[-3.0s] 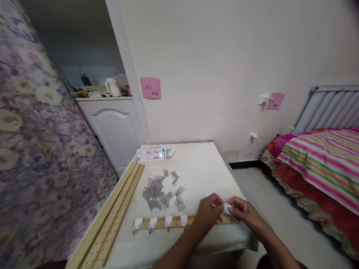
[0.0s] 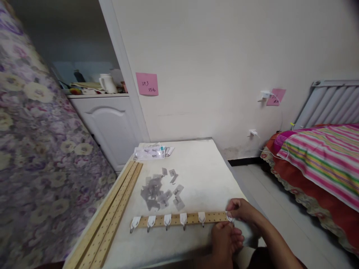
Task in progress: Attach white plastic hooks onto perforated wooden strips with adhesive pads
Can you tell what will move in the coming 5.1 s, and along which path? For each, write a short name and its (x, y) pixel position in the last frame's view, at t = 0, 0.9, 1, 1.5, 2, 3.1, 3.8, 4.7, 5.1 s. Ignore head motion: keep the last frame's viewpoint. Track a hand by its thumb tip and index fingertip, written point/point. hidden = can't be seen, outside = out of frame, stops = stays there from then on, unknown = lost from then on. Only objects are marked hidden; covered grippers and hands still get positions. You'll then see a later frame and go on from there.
white plastic hook: (202, 217) (202, 217) (202, 217) (202, 217) (202, 217) (202, 220) (207, 219) stops
white plastic hook: (183, 219) (183, 219) (183, 219) (184, 222) hidden (191, 220) stops
left hand: (232, 222)/(232, 224) (212, 266)/(213, 264) (201, 264)/(204, 262) (179, 228)/(185, 220) (180, 228)/(184, 227) (187, 218)/(193, 216) (188, 222)/(194, 220) (186, 221)/(192, 219) (188, 225)/(192, 225)
right hand: (228, 214)/(230, 213) (225, 203)/(225, 204) (222, 203)/(221, 203) (214, 203)/(213, 205) (209, 204)/(209, 207) (209, 226)/(199, 217) (214, 223)/(206, 217) (214, 216)/(211, 215) (212, 214)/(209, 217)

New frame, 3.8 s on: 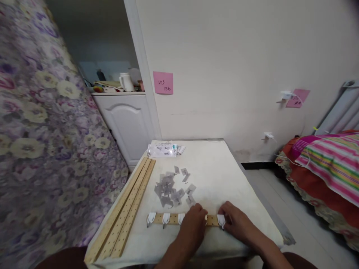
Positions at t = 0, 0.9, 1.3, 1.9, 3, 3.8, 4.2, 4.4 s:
white plastic hook: (221, 220) (223, 223) (223, 222) (226, 221) (228, 222) stops
left hand: (203, 221)/(208, 220) (200, 220)/(206, 219) (203, 224)/(207, 224) (200, 236)/(210, 220) (227, 228)/(229, 225) (228, 228)/(228, 225) (228, 226)/(229, 222) (229, 227)/(229, 222)
right hand: (230, 225)/(221, 218) (230, 218)/(227, 217) (227, 216)/(224, 218) (231, 215)/(227, 217) (232, 217)/(227, 216) stops

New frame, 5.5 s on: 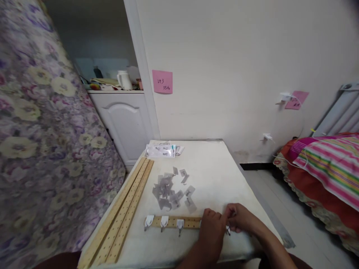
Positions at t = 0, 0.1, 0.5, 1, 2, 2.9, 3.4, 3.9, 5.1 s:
left hand: (228, 224)/(229, 214) (228, 224)/(229, 213) (228, 225)/(229, 212) (210, 224)/(214, 226) (203, 233)/(205, 236) (205, 229)/(209, 233) (205, 228)/(206, 233) (204, 228)/(205, 233) (207, 232)/(206, 236)
right hand: (229, 224)/(227, 220) (229, 224)/(227, 220) (229, 224)/(226, 219) (227, 219)/(227, 215) (207, 217)/(204, 220) (209, 218)/(205, 220) (209, 221)/(205, 219) (213, 207)/(209, 208) (206, 225)/(204, 221)

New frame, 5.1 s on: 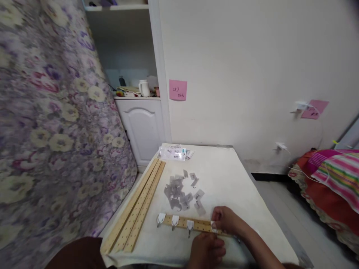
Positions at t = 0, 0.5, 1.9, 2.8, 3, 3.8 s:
left hand: (217, 233)/(216, 237) (212, 243)/(210, 245) (192, 228)/(196, 236) (196, 228)/(198, 233) unknown
right hand: (216, 228)/(214, 223) (222, 208)/(221, 208) (198, 220)/(195, 222) (195, 225)/(196, 222) (195, 226)/(196, 221) (211, 202)/(209, 203)

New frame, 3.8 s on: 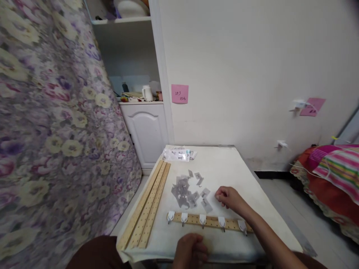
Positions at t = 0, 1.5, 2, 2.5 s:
left hand: (197, 233)/(200, 239) (187, 222)/(189, 228) stops
right hand: (218, 199)/(216, 200) (190, 216)/(189, 216) (189, 218)/(190, 215) (189, 215)/(189, 213)

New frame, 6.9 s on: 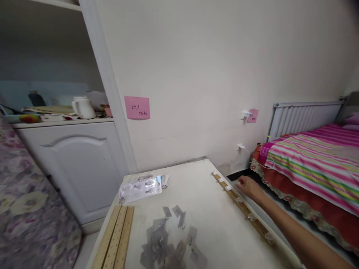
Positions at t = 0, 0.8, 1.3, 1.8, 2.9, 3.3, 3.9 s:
perforated wooden strip: (115, 243) (115, 243) (115, 243) outside outside outside outside
right hand: (237, 185)/(238, 185) outside outside outside outside stops

